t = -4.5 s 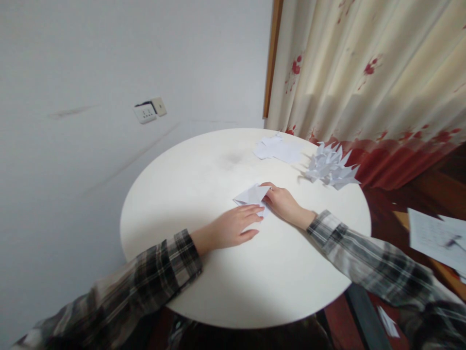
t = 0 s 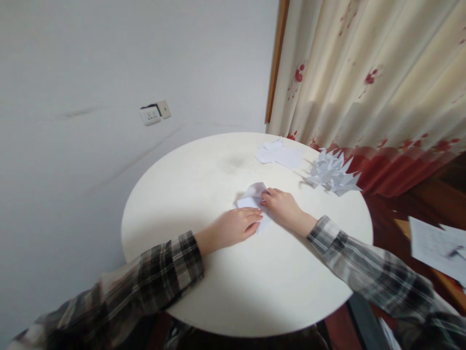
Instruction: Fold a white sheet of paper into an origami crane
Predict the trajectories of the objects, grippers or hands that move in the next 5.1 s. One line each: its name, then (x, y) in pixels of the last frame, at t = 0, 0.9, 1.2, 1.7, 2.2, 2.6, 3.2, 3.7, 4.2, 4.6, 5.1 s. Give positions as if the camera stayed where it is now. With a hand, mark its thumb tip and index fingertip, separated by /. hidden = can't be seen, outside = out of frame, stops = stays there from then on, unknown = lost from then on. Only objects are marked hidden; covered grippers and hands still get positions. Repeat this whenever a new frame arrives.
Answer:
white folded origami paper: (253, 200) (256, 204) (256, 205) (256, 204) (257, 205) (258, 206) (257, 206) (255, 203) (255, 201) (255, 201) (260, 215)
left hand: (258, 224)/(264, 220) (260, 218)/(264, 215) (261, 218)/(263, 217) (260, 218)/(262, 216) (255, 217)/(265, 210) (255, 218)/(265, 211) (256, 219)/(265, 210) (252, 221)/(266, 215) (251, 232)/(268, 224) (253, 233)/(270, 224) (258, 204)/(263, 178)
right hand: (262, 202)/(264, 201) (261, 203)/(261, 202) (261, 204)/(261, 202) (262, 204)/(260, 202) (265, 204)/(258, 201) (276, 200)/(275, 199) (267, 200)/(273, 196) (267, 200)/(273, 196) (268, 197)/(273, 192) (263, 195)/(264, 194) (266, 203)/(266, 204)

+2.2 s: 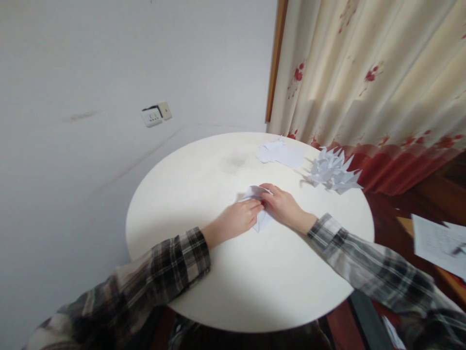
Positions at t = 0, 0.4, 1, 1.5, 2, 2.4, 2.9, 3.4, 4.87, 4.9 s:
white folded origami paper: (258, 204) (259, 205) (259, 205) (256, 202) (257, 200) (256, 200) (261, 214) (257, 216) (251, 219) (251, 219)
left hand: (257, 215)/(266, 209) (257, 217)/(266, 210) (257, 217)/(266, 209) (253, 220)/(267, 214) (253, 230)/(270, 223) (255, 231)/(271, 222) (259, 203)/(263, 177) (262, 196)/(270, 198) (263, 196)/(252, 201) (263, 195)/(251, 201)
right hand: (266, 203)/(259, 200) (277, 199)/(276, 198) (268, 199)/(274, 195) (268, 199)/(274, 195) (269, 196)/(273, 191) (264, 194)/(265, 193) (267, 201)/(267, 203) (264, 204)/(267, 205) (259, 210)/(270, 212) (259, 210)/(270, 212)

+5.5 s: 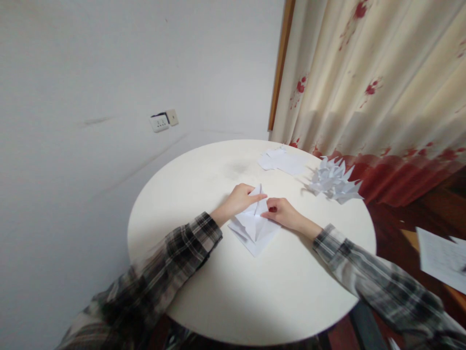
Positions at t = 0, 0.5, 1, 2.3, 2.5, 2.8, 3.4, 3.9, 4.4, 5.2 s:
white folded origami paper: (254, 222) (254, 224) (257, 226) (259, 227) (259, 226) (259, 225) (261, 229) (261, 229) stops
left hand: (267, 197)/(257, 204) (264, 196)/(256, 203) (265, 196)/(257, 204) (266, 191)/(268, 194) (264, 191)/(269, 194) (263, 188)/(267, 190) (262, 190)/(268, 193) (265, 190)/(266, 192) (265, 190)/(267, 191) (262, 187)/(266, 188)

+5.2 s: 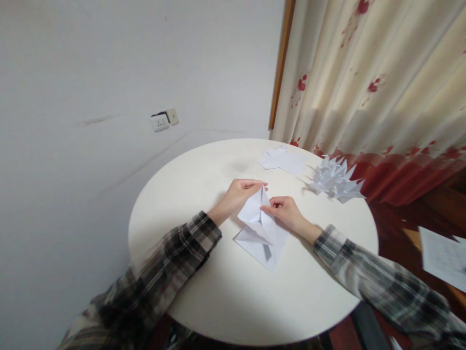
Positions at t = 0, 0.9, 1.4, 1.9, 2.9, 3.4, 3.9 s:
left hand: (263, 186)/(267, 188) (263, 187)/(266, 191) (262, 185)/(266, 190) (267, 189)/(268, 190) (267, 193)/(266, 193) (268, 194)/(265, 195) (269, 202)/(266, 198)

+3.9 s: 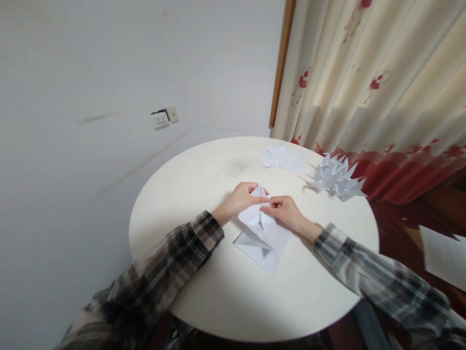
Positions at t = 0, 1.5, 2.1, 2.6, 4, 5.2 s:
white folded origami paper: (261, 228) (258, 219) (258, 216) (258, 215) (257, 209) (260, 209)
left hand: (270, 200)/(267, 196) (266, 198)/(264, 194) (260, 206)/(255, 209) (256, 210)/(257, 205) (256, 200)/(255, 196) (259, 204)/(253, 200)
right hand: (261, 208)/(271, 214) (263, 210)/(270, 210) (268, 209)/(269, 210) (265, 207)/(273, 212) (267, 205)/(271, 208) (271, 209)/(273, 209)

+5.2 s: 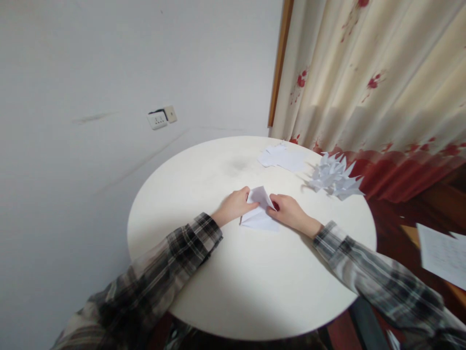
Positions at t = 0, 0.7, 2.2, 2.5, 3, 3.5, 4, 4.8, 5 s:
white folded origami paper: (258, 209) (268, 202) stops
left hand: (258, 203)/(252, 200) (257, 206)/(261, 196) (264, 214)/(263, 198) (260, 216)/(250, 219) (259, 217)/(257, 222) (262, 221)/(266, 216) (258, 235)/(269, 217) stops
right hand: (269, 209)/(271, 209) (276, 190)/(282, 180) (264, 206)/(268, 213) (264, 204)/(269, 212) (266, 208)/(268, 214) (267, 209)/(269, 213) (268, 206)/(271, 211) (266, 204)/(269, 210) (265, 204)/(268, 210)

